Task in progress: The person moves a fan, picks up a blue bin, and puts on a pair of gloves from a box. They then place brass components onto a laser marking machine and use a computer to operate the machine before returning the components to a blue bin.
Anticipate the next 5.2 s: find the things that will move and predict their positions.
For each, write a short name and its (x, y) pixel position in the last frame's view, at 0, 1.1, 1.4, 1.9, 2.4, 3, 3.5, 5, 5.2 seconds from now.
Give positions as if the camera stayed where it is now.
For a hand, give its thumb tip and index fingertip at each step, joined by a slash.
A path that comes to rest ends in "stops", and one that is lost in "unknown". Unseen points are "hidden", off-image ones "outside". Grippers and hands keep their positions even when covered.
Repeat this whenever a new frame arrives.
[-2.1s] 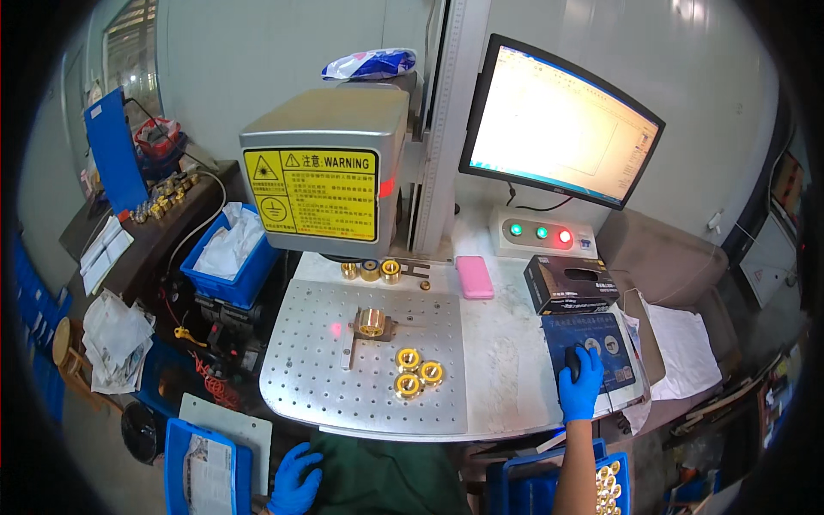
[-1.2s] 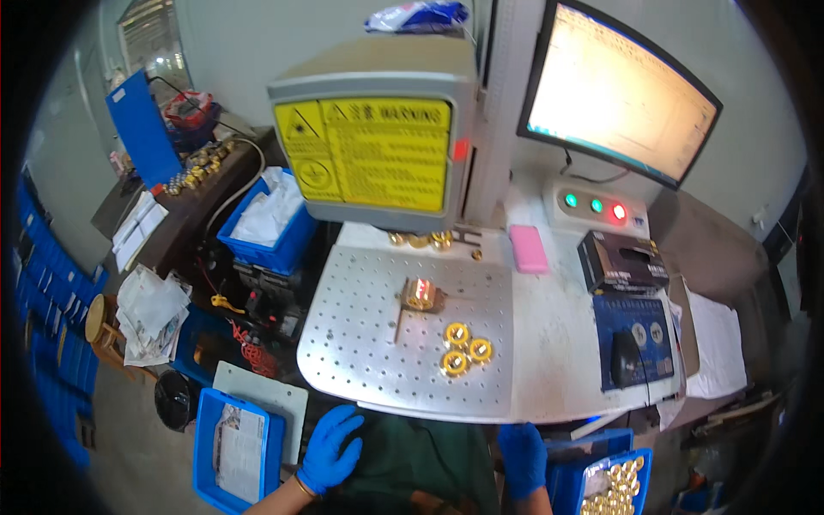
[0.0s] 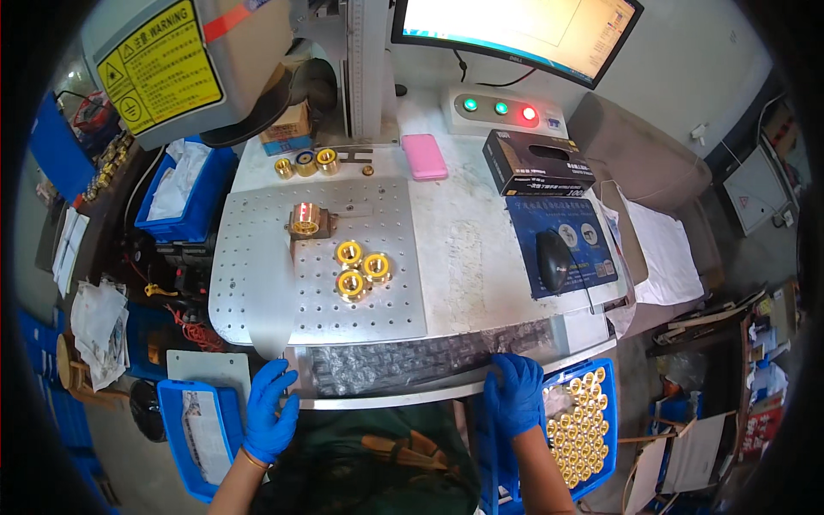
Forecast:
sliding keyboard tray with keyboard: (431, 367) (417, 383) (430, 383) (421, 357) stops
left hand: (293, 401)/(293, 377) (303, 399)/(305, 381) (303, 406)/(307, 390) (302, 412)/(307, 394) (313, 424)/(320, 407) (323, 422)/(317, 386) (296, 389)/(285, 358) (291, 412)/(292, 395) (255, 509)/(275, 506)
right hand: (492, 379)/(499, 359) (512, 389)/(526, 362) (515, 395)/(527, 368) (515, 400)/(528, 373) (515, 405)/(527, 379) (510, 450)/(541, 413) (513, 269)/(538, 243) (538, 248)/(556, 230) (548, 251)/(568, 231)

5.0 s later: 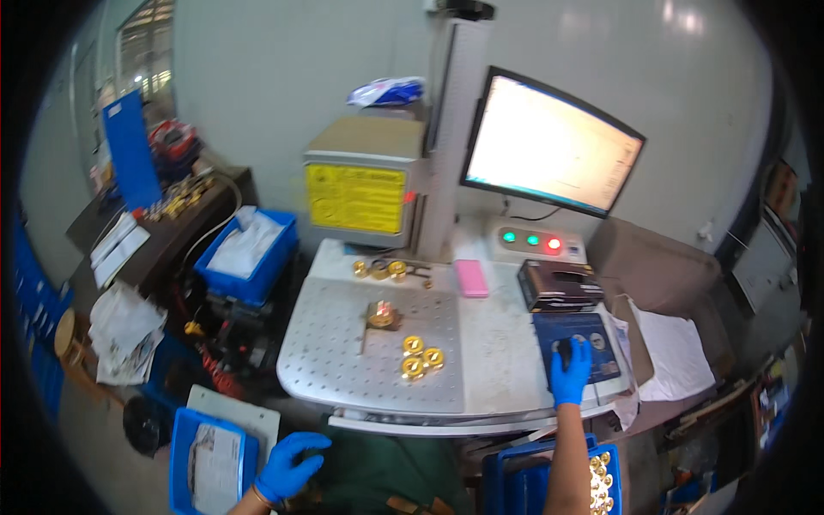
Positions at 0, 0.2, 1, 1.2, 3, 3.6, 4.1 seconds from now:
black computer mouse: (566, 353) (574, 355) (562, 372) stops
black waist bag: hidden hidden outside outside (574, 341) (577, 329) (577, 333)
left hand: (322, 464)/(327, 450) outside unknown
right hand: (559, 356)/(575, 340) (567, 358)/(585, 341) (519, 423)/(516, 400) outside/(386, 495) (607, 315)/(593, 298) (605, 307)/(598, 303) (611, 331)/(598, 328)

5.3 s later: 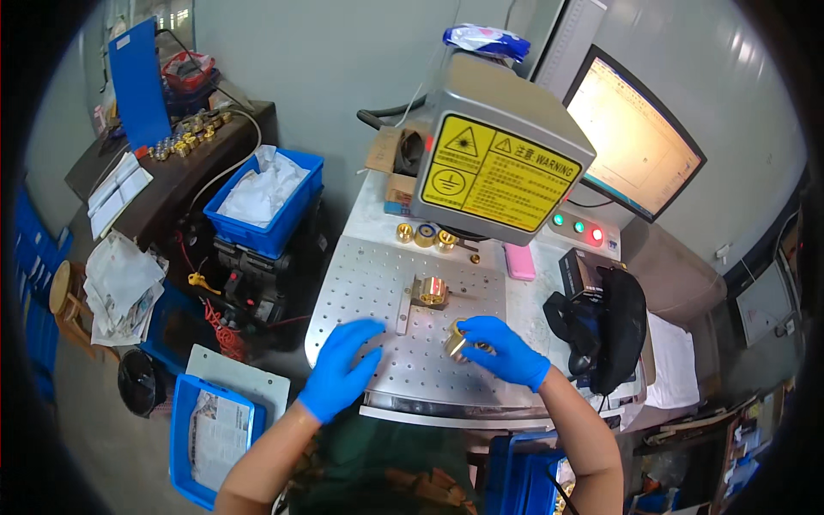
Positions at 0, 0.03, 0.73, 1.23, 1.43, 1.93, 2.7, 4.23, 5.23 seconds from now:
brass threaded fitting: (433, 291) (433, 291) (386, 338) (400, 355) (406, 355) (414, 364) stops
brass threaded fitting: (457, 344) (456, 337) (437, 291) (431, 297) (434, 307) (434, 307) (434, 307) (434, 307) (353, 337)
brass threaded fitting: (465, 324) (465, 324) (465, 324) (465, 324) (465, 324) (450, 338) (470, 338) (535, 309) (429, 292)
left hand: (376, 355)/(375, 328) (389, 344)/(385, 311) (391, 351)/(381, 332) (402, 374)/(396, 346) (408, 374)/(406, 343) (428, 380)/(417, 339) (402, 370)/(382, 336) (295, 485)/(300, 483) (362, 348)/(354, 330)
right hand: (468, 355)/(460, 338) (471, 345)/(463, 329) (433, 272)/(434, 279) (434, 280)/(435, 282) (464, 302)/(462, 298) (458, 346)/(455, 334) (492, 347)/(493, 314) (547, 311)/(547, 291) (437, 303)/(437, 284)

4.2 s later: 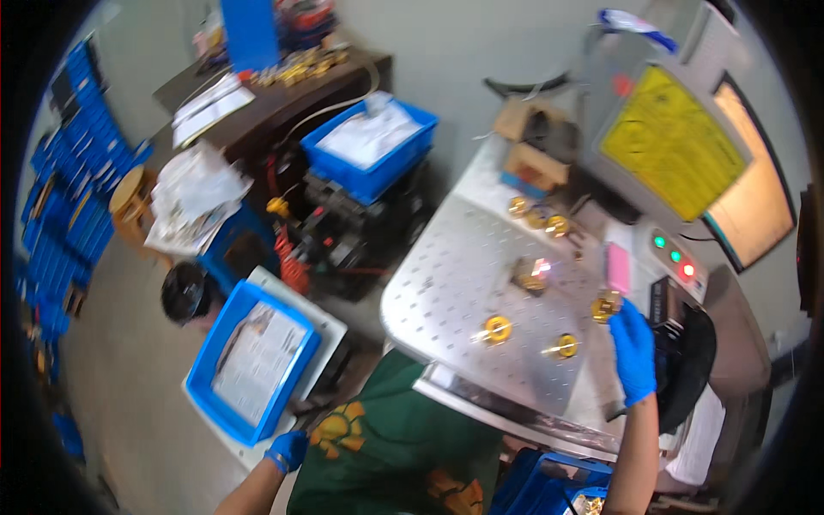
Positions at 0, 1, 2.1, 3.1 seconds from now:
brass threaded fitting: (533, 273) (422, 283) (437, 300) (437, 300)
brass threaded fitting: (605, 306) (507, 260) stops
brass threaded fitting: (565, 345) (565, 345) (528, 316) (535, 270)
left hand: (302, 425)/(307, 425) (424, 301)/(420, 281) (510, 333)/(521, 297) (479, 276)/(484, 226)
right hand: (613, 315)/(617, 295) (511, 275)/(515, 257) (532, 339)/(529, 316) (534, 284)/(541, 264)

